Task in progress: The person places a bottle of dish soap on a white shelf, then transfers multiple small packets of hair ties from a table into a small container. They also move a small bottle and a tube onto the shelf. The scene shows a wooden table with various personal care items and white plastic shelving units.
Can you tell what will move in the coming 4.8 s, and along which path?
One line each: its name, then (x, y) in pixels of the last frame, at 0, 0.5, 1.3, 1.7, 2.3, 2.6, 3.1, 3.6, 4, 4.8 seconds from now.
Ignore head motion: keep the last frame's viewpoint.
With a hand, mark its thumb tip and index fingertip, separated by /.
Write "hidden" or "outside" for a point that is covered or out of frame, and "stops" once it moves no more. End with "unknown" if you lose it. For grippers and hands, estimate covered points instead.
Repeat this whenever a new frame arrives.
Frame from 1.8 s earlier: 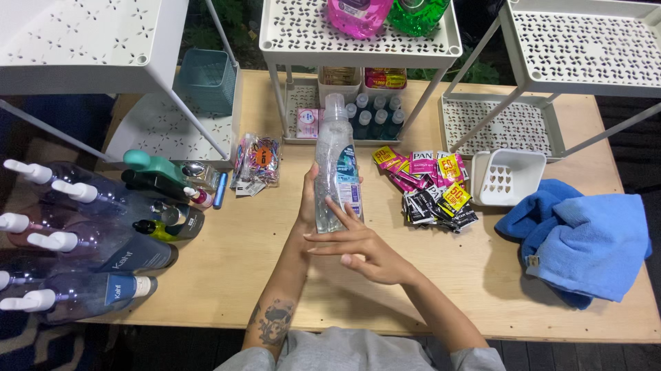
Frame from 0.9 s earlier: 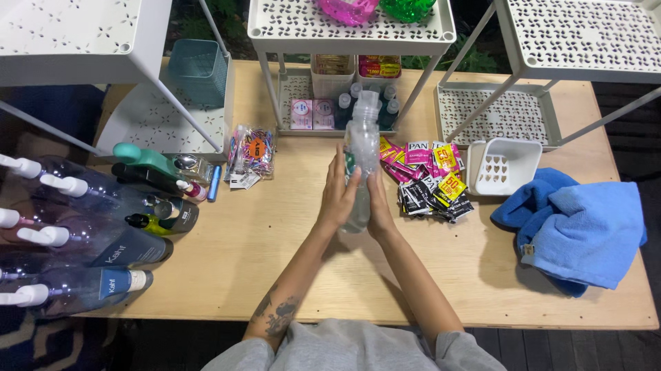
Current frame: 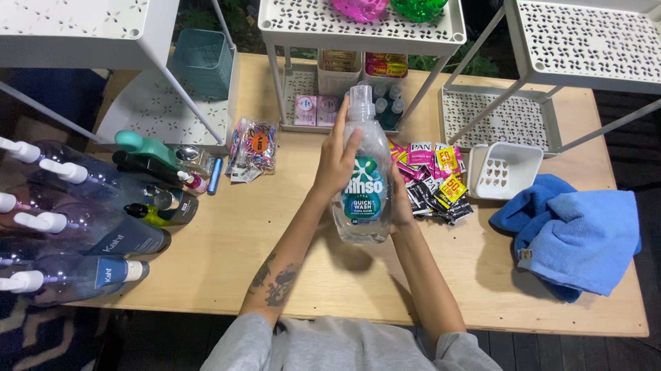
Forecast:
clear Rinso detergent bottle: (362, 172) (369, 168) (351, 170) (355, 175) (341, 162) (355, 165) (365, 164) (370, 161) (373, 159) (360, 178)
left hand: (361, 130)/(345, 96) (370, 207)/(340, 165) (332, 168)/(364, 167) (329, 164)/(355, 155) (309, 150)/(350, 150) (323, 151)/(344, 162) (351, 170)/(332, 137) (412, 264)/(395, 207) (392, 161)/(369, 116) (399, 172)/(383, 131)
right hand: (393, 167)/(363, 160) (402, 164)/(379, 155) (397, 148)/(397, 130) (326, 169)/(336, 122) (363, 220)/(352, 205) (380, 163)/(359, 158) (386, 166)/(371, 160) (395, 166)/(382, 157) (390, 162)/(376, 155) (379, 182)/(369, 167)

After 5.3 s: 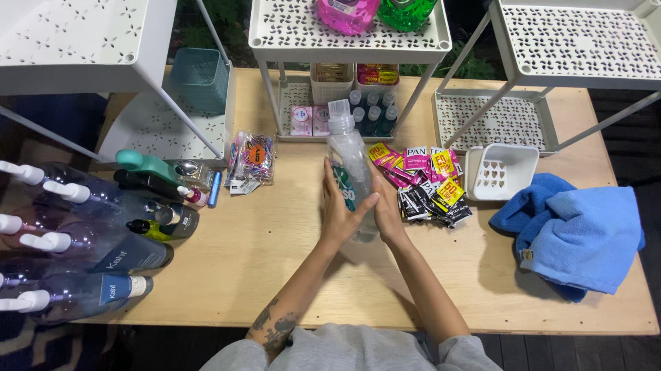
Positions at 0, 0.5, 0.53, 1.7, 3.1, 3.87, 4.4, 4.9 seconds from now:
clear Rinso detergent bottle: (352, 173) (344, 177) (344, 175) outside (284, 15) stops
small teal plastic container: (198, 80) (198, 80) (198, 80) (198, 80) (198, 80) (180, 74) (176, 73) (197, 102)
left hand: (378, 197)/(326, 159) (364, 203)/(331, 156) (363, 203)/(327, 156) outside (301, 124)/(268, 90) (205, 164)/(190, 151) (200, 159)/(190, 147) (250, 173)/(238, 160)
right hand: (378, 178)/(366, 160) (361, 181)/(353, 139) (359, 185)/(354, 143) (362, 185)/(338, 187) (333, 183)/(312, 190) (206, 100)/(181, 81) (205, 99)/(203, 94) (242, 134)/(237, 127)

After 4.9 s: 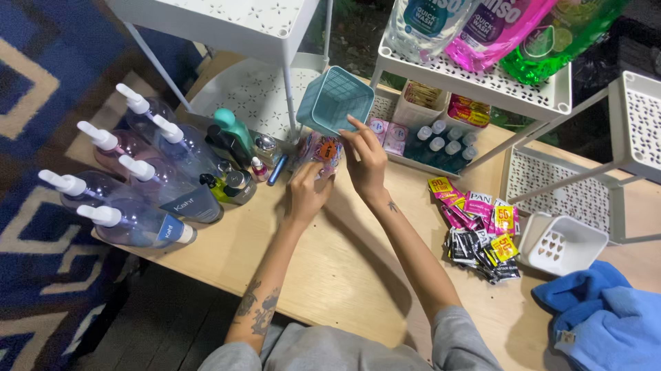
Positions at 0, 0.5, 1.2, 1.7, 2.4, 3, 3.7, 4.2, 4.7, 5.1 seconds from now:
small teal plastic container: (337, 103) (438, 185) (464, 178) (520, 173) stops
packet of colorful hair ties: (323, 153) (323, 153) (333, 153) (431, 184) (447, 195) (447, 194) (433, 192) (460, 193) (472, 208) (438, 181)
left hand: (331, 176)/(324, 160) (353, 180)/(344, 145) (351, 159)/(353, 142) (423, 171)/(425, 160) (445, 233)/(475, 183) (441, 204)/(478, 172) (431, 179)/(452, 174) (481, 214)/(482, 166) (448, 168)/(428, 121) (450, 184)/(453, 145)
right hand: (343, 140)/(343, 132) (426, 205)/(425, 195) (431, 205)/(435, 188) (445, 183)/(452, 165) (465, 204)/(456, 184) (494, 194)/(458, 179) (480, 185)/(495, 155) (470, 200)/(465, 176) (505, 209)/(493, 179) (473, 224)/(459, 167)

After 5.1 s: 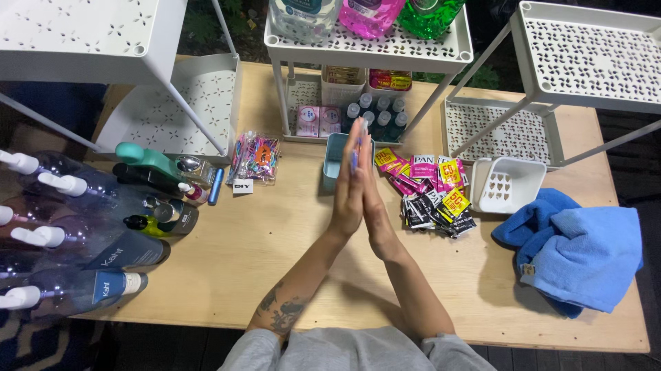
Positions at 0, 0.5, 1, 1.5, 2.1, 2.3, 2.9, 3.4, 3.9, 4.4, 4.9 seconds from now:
packet of colorful hair ties: (358, 160) (322, 144) (391, 160) (393, 168) (395, 178) (392, 180) (381, 185) (385, 184) (398, 193) (386, 190) (388, 203)
left hand: (354, 166)/(354, 124) (315, 139)/(320, 109) (421, 240)/(408, 162) (407, 201)/(404, 143) (354, 150)/(326, 102) (395, 205)/(386, 144) (353, 167)/(309, 114) (398, 191)/(379, 137) (360, 178)/(316, 116) (383, 181)/(395, 150) (371, 182)/(406, 164)
right hand: (378, 204)/(363, 145) (375, 191)/(348, 164) (425, 170)/(409, 137) (412, 180)/(389, 142) (427, 173)/(402, 140) (403, 179)/(395, 143) (413, 189)/(388, 152) (399, 180)/(374, 153) (412, 199)/(397, 172) (410, 198)/(439, 144) (404, 173)/(432, 130)

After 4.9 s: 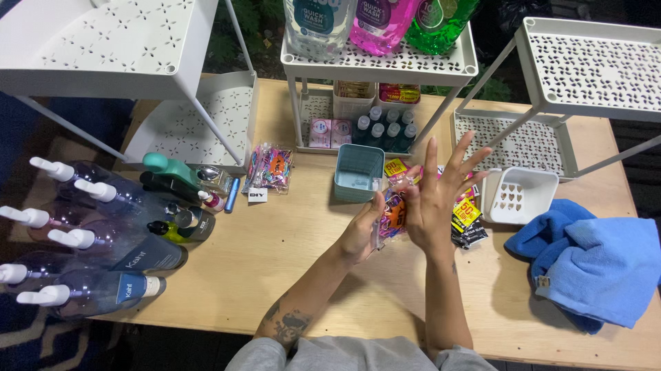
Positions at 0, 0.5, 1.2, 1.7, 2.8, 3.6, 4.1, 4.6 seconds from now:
packet of colorful hair ties: (393, 209) (371, 164) (394, 190) (385, 171) (379, 178) (380, 190) (387, 190) (369, 147)
left hand: (377, 188)/(411, 171) (359, 163)/(385, 137) (387, 179)/(391, 165) (384, 197)/(394, 168) (385, 201)/(377, 139) (369, 193)/(380, 147) (388, 166)/(370, 90) (370, 137)/(370, 128)
right hand: (409, 180)/(435, 139) (378, 209)/(379, 160) (396, 197)/(394, 170) (387, 190)/(391, 157) (411, 218)/(390, 157) (396, 190)/(394, 141) (396, 186)/(393, 144) (385, 153)/(385, 139)

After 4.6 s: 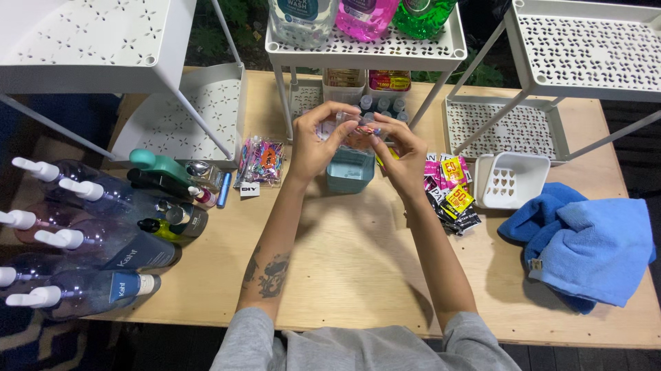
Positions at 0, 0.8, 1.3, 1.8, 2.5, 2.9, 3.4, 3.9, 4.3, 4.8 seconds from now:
packet of colorful hair ties: (357, 134) (350, 157) (343, 160) (342, 154) stops
packet of colorful hair ties: (263, 162) (263, 162) (263, 162) (235, 157) (233, 160) (287, 145) (389, 147) (374, 167) (397, 150) (363, 164)
left hand: (356, 122)/(355, 113) (343, 139)/(342, 135) (299, 144)/(297, 136) (249, 174)/(246, 163) (244, 165)/(230, 149) (266, 150)/(284, 136) (367, 155)/(358, 126) (393, 187)/(390, 130) (346, 153)/(334, 115) (363, 168)/(370, 135)
right hand: (373, 138)/(372, 124) (366, 146)/(367, 139) (340, 155)/(339, 146) (262, 182)/(257, 152) (273, 169)/(259, 142) (304, 189)/(290, 162) (389, 151)/(386, 127) (381, 167)/(364, 150) (408, 160)/(388, 135) (375, 184)/(374, 124)

